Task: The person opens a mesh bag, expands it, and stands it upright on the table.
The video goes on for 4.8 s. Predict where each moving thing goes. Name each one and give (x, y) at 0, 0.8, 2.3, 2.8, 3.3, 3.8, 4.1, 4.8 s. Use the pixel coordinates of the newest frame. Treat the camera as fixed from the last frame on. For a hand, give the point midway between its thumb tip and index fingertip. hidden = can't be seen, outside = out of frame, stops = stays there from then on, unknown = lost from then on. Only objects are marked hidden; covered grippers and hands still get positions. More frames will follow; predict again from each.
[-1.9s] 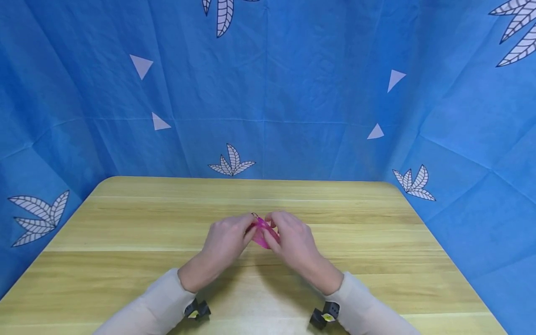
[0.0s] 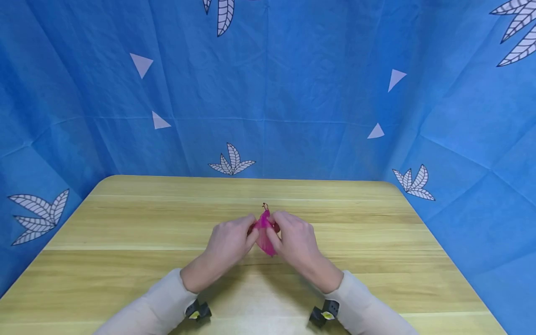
pink mesh drawstring bag: (265, 234) (265, 233) (264, 222) stops
right hand: (273, 225) (268, 221) (276, 221) (274, 226) (274, 226) (275, 228) (277, 228) (275, 213)

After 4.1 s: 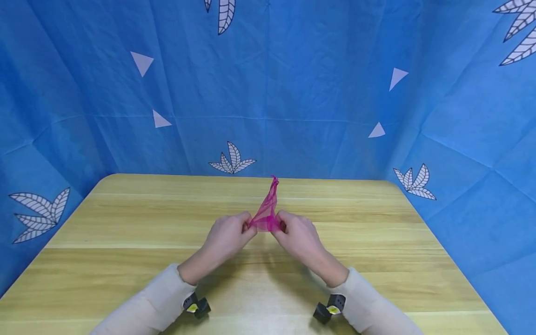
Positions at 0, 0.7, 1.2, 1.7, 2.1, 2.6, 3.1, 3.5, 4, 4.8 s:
left hand: (255, 229) (256, 233) (259, 233) (255, 223) (255, 218) (260, 225) (263, 227) (259, 223) (256, 218) (263, 223)
right hand: (278, 227) (275, 212) (282, 219) (285, 215) (285, 215) (284, 216) (279, 220) (286, 217) (282, 218) (285, 212)

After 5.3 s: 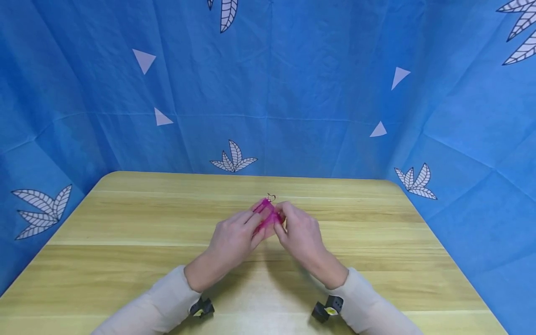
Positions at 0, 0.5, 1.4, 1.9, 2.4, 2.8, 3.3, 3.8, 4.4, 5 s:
pink mesh drawstring bag: (267, 219) (265, 233) (267, 223) (263, 222) (265, 227) (264, 233) (266, 231) (266, 232) (265, 225) (266, 224)
left hand: (268, 220) (267, 226) (259, 219) (256, 216) (265, 217) (261, 218) (264, 223) (263, 224) (258, 218) (260, 219)
right hand: (279, 214) (273, 220) (280, 214) (277, 221) (276, 220) (274, 224) (275, 221) (275, 218) stops

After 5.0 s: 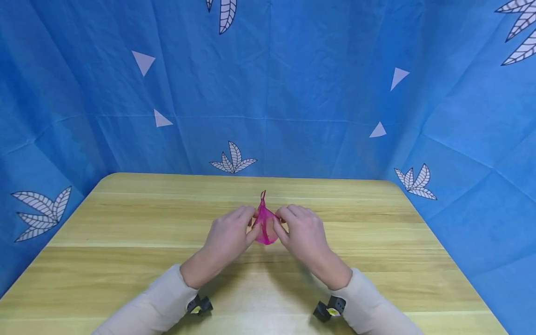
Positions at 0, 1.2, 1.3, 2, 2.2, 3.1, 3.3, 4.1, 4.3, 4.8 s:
pink mesh drawstring bag: (265, 225) (263, 217) (263, 216) (265, 212) (264, 210) (262, 205) (262, 206) (270, 215) (270, 217) (271, 223)
left hand: (260, 220) (255, 214) (255, 213) (252, 207) (250, 206) (245, 200) (246, 202) (243, 204) (245, 204) (253, 208)
right hand: (278, 218) (273, 219) (272, 220) (280, 212) (282, 209) (283, 210) (284, 210) (287, 206) (286, 208) (282, 213)

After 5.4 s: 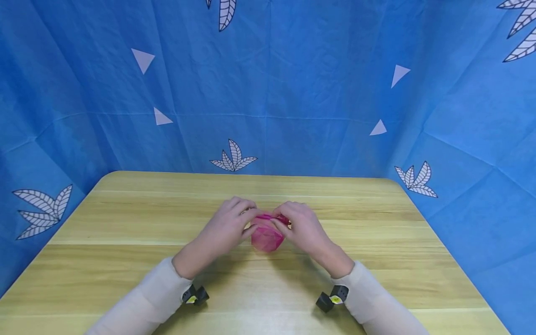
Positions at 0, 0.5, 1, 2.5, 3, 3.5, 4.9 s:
pink mesh drawstring bag: (267, 234) (269, 242) stops
left hand: (262, 220) (265, 227) (263, 229) (270, 250) (270, 242) (268, 237) (269, 237)
right hand: (274, 220) (268, 226) (269, 220) (272, 221) (267, 219) (270, 230) (277, 228)

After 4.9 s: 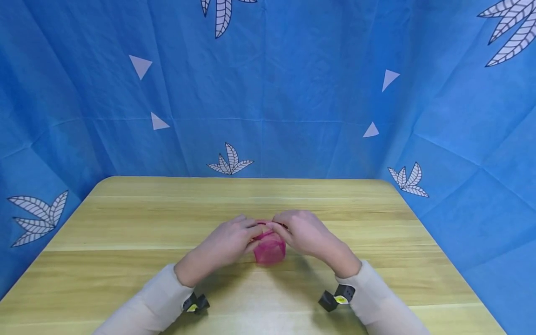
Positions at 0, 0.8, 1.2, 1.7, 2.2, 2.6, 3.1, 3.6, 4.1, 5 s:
left hand: (267, 237) (272, 254) (275, 250) (272, 251) (272, 245) (264, 236) (268, 243) (268, 240) (268, 235) (256, 224)
right hand: (274, 229) (279, 223) (276, 225) (280, 223) (269, 224) (275, 222) (270, 222) (270, 219) (276, 219) (288, 232)

